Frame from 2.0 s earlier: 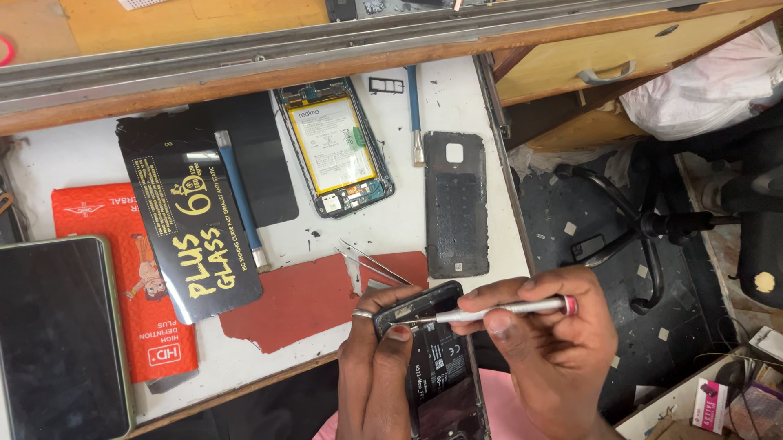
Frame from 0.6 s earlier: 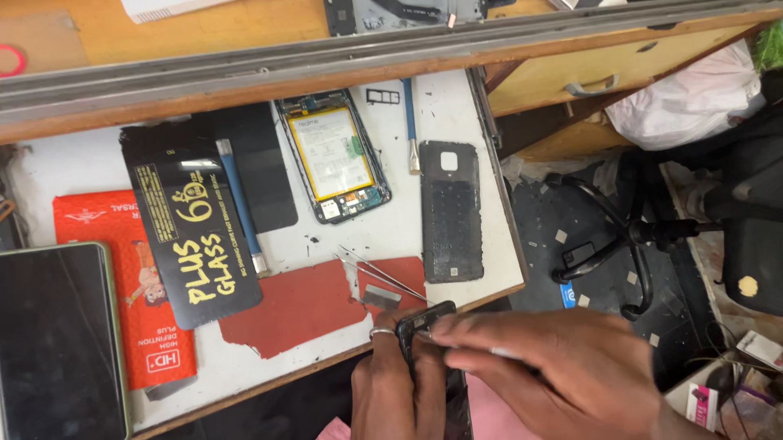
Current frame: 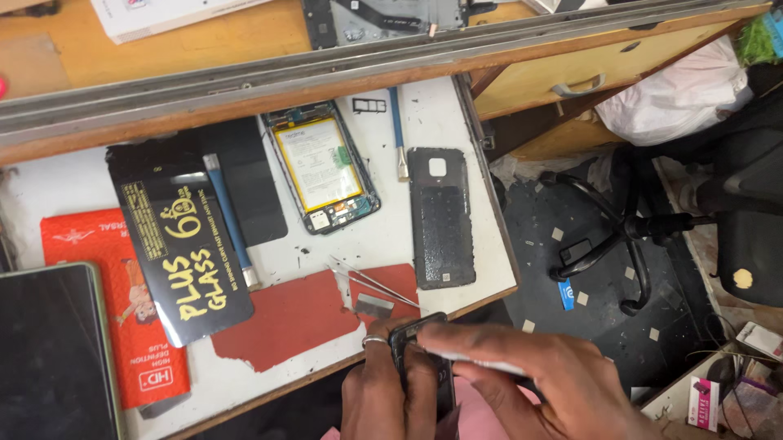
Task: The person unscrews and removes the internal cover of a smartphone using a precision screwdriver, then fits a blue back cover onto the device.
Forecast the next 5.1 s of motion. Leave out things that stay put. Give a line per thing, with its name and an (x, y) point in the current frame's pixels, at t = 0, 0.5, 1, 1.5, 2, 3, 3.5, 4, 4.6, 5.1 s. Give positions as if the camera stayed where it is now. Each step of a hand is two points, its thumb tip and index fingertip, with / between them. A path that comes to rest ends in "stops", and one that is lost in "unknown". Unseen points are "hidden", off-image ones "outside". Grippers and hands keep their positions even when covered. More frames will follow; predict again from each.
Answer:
black smartphone with open back: (434, 379) (424, 378) (416, 372) (433, 379) (435, 382) (434, 382) (432, 380) (431, 380) (441, 381) (444, 383)
silver precision screwdriver with pink cap: (489, 363) (535, 257) (521, 251) (489, 309) (482, 311) (476, 308) (474, 307) (478, 305) (490, 310) (495, 315)
left hand: (412, 351)/(414, 322) (394, 337)/(409, 325) (383, 334)/(396, 321) (417, 348)/(414, 320) (421, 351)/(419, 319) (420, 349)/(418, 312) (418, 348)/(419, 315) (400, 351)/(414, 318) (405, 351)/(413, 308) (409, 361)/(416, 306)
right hand: (464, 367)/(461, 340) (527, 259)/(545, 249) (513, 252)/(532, 240) (501, 307)/(512, 280) (492, 308)/(502, 276) (487, 298)/(494, 272) (484, 295)/(491, 270) (487, 293)/(494, 268) (505, 297)/(521, 271) (510, 304)/(524, 272)

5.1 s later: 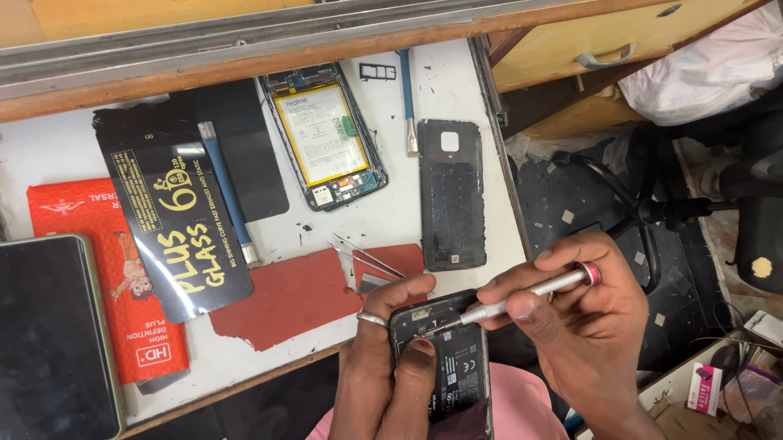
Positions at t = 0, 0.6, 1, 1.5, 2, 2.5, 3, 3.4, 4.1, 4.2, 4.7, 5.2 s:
black smartphone with open back: (448, 373) (445, 370) (445, 373) (447, 373) (446, 373) (445, 370) (437, 367) (451, 370) (451, 366) (447, 370) (416, 363) (397, 347)
silver precision screwdriver with pink cap: (508, 304) (525, 328) (532, 330) (533, 329) (532, 323) (505, 344) (483, 339) (513, 333) (523, 345) (529, 358) (548, 257) (515, 203)
left hand: (411, 348)/(421, 290) (424, 335)/(422, 290) (409, 340)/(426, 294) (413, 341)/(430, 293) (415, 337)/(429, 291) (418, 333)/(421, 290) (418, 330)/(415, 284) (431, 343)/(419, 294) (427, 339)/(420, 292) (423, 343)/(417, 293) (388, 328)/(385, 289) (364, 318)/(360, 296)
right hand: (525, 293)/(542, 259) (510, 323)/(553, 301) (528, 322)/(577, 298) (532, 325)/(577, 301) (526, 319)/(569, 293) (488, 363)/(531, 327) (485, 386)/(523, 344) (474, 349)/(503, 314) (503, 357)/(503, 325) (485, 353)/(518, 330) (544, 261)/(565, 253) (526, 207)/(532, 202)

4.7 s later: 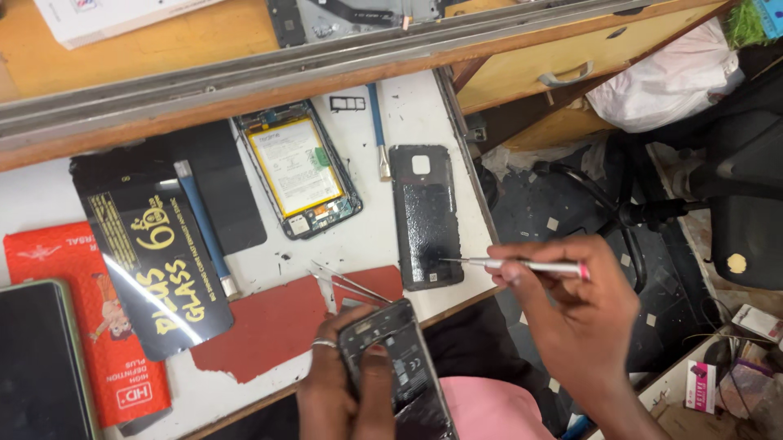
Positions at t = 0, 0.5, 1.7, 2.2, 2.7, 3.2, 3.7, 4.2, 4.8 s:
black smartphone with open back: (401, 379) (385, 363) (412, 358) (415, 361) (412, 363) (410, 366) (410, 370) (410, 373) (413, 368)
silver precision screwdriver with pink cap: (516, 265) (484, 214) (484, 281) (473, 286) (474, 288) (472, 290) (473, 294) (477, 303) (485, 293)
left hand: (371, 345)/(366, 307) (350, 337)/(346, 315) (391, 321)/(373, 296) (389, 327)/(377, 296) (378, 318)/(376, 301) (371, 326)/(373, 311) (376, 324)/(379, 315) (373, 323)/(381, 320) (391, 323)/(386, 310)
right hand: (513, 270)/(532, 260) (494, 217)/(500, 212) (496, 285)/(509, 261) (482, 293)/(493, 261) (482, 293)/(494, 259) (484, 291)/(493, 260) (481, 297)/(493, 266) (485, 311)/(502, 277) (501, 292)/(517, 266)

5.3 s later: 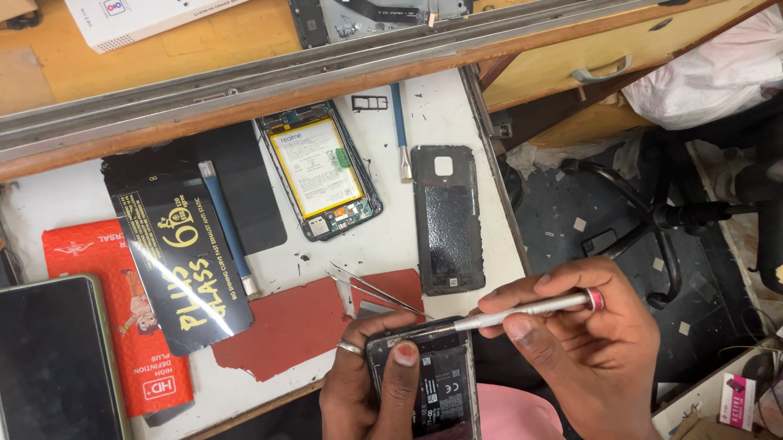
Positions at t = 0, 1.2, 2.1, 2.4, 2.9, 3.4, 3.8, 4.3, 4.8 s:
black smartphone with open back: (428, 385) (421, 387) (419, 385) (416, 384) (415, 384) (413, 381) (410, 383) (418, 386) (410, 374)
silver precision screwdriver with pink cap: (508, 317) (497, 323) (498, 350) (501, 356) (498, 355) (480, 344) (473, 328) (489, 350) (507, 373)
left hand: (405, 340)/(406, 326) (391, 340)/(392, 320) (397, 338)/(392, 321) (392, 338)/(384, 319) (392, 340)/(386, 316) (398, 345)/(379, 312) (399, 349)/(376, 313) (408, 355)/(384, 314) (411, 356)/(387, 323)
right hand: (521, 313)/(542, 287) (510, 324)/(528, 301) (494, 348)/(527, 328) (492, 357)/(524, 332) (492, 353)/(527, 327) (455, 361)/(491, 328) (460, 362)/(487, 312) (457, 347)/(493, 308) (448, 366)/(467, 337)

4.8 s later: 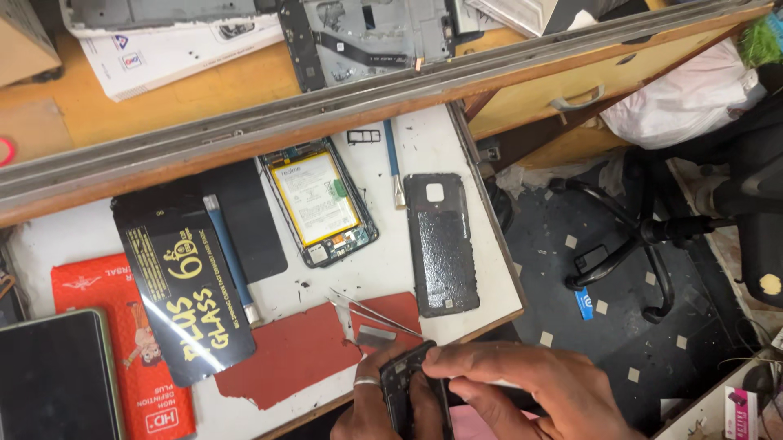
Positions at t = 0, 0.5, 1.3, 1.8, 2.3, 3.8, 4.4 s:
black smartphone with open back: (414, 394) (403, 393) (417, 369) (509, 412) (404, 363) (408, 372) (404, 373)
silver precision screwdriver with pink cap: (502, 384) (551, 315) (550, 364) (555, 338) (498, 356) (500, 376) (504, 377)
left hand: (414, 375)/(389, 343) (386, 366)/(364, 353) (260, 401)/(317, 348) (386, 397)/(379, 338) (429, 404)/(391, 339) (429, 392)/(402, 348) (421, 398)/(389, 340)
right hand: (447, 380)/(463, 351) (522, 307)/(525, 283) (505, 340)/(506, 332) (542, 393)/(528, 353) (465, 359)/(455, 331) (465, 343)/(458, 344) (458, 345)/(459, 343)

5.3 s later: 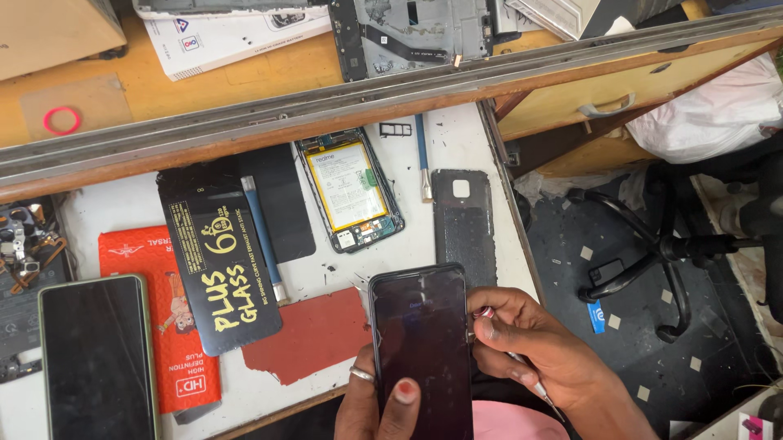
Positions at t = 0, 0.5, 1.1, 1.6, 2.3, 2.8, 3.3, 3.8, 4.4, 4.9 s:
black smartphone with open back: (422, 354) (417, 358) (397, 360) (409, 351) (383, 350) (354, 340) (378, 336) (364, 340) (371, 341) (376, 340)
silver precision screwdriver with pink cap: (520, 362) (515, 368) (493, 359) (511, 368) (515, 361) (457, 195) (428, 188) stops
dark phone back cover with square cutout: (465, 232) (465, 232) (465, 232) (465, 232) (465, 232) (465, 232) (465, 232) (465, 232) (491, 216) (510, 213)
left hand: (410, 375)/(400, 326) (434, 388)/(406, 327) (467, 408)/(402, 313) (476, 403)/(410, 314) (433, 388)/(377, 311) (338, 368)/(408, 310) (300, 377)/(399, 295) (323, 370)/(421, 306) (363, 375)/(418, 291) (395, 384)/(419, 286)
right hand: (483, 320)/(463, 325) (474, 328)/(460, 327) (452, 328)/(432, 305) (469, 322)/(441, 298) (530, 299)/(500, 296) (463, 229)/(463, 199) (435, 228)/(436, 200) (518, 256)/(531, 226) (492, 243)/(518, 254) (506, 240)/(513, 240)

